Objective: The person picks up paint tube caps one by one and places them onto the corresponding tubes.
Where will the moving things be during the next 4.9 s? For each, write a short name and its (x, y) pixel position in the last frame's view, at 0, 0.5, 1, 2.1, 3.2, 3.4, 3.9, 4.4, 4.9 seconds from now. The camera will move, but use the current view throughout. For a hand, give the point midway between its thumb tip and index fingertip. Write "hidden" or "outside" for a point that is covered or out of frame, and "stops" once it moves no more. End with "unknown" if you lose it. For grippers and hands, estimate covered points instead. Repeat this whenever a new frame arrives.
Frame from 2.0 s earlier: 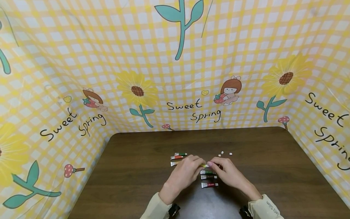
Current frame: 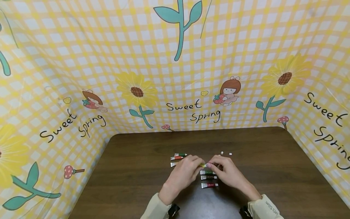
yellow paint tube: (202, 165) (202, 165) (202, 165) (203, 166) (204, 166) (205, 166) (209, 166) stops
small white tube cap: (206, 165) (206, 165) (206, 165) (206, 166) (207, 165) (208, 165) (213, 166) stops
right hand: (200, 165) (200, 165) (200, 165) (200, 166) (204, 164) (207, 162) (214, 160) (220, 157) (222, 155)

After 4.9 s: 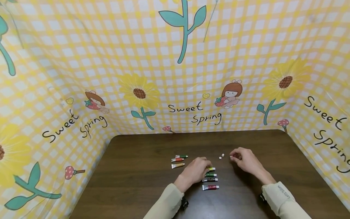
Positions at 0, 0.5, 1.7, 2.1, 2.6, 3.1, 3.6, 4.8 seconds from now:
left hand: (204, 168) (204, 168) (200, 165) (193, 163) (188, 162) (182, 161) (179, 161) (177, 164)

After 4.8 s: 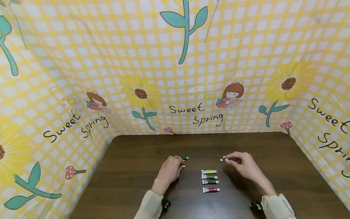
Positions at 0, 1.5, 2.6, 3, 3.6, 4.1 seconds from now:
ochre paint tube: (183, 166) (189, 164) (196, 167) (198, 168) stops
small white tube cap: (226, 160) (220, 160) (215, 163) (212, 165) (209, 169) (207, 169)
left hand: (177, 165) (184, 164) (191, 167) (193, 168) stops
right hand: (219, 159) (213, 160) (208, 163) (206, 165) (202, 168) (201, 168)

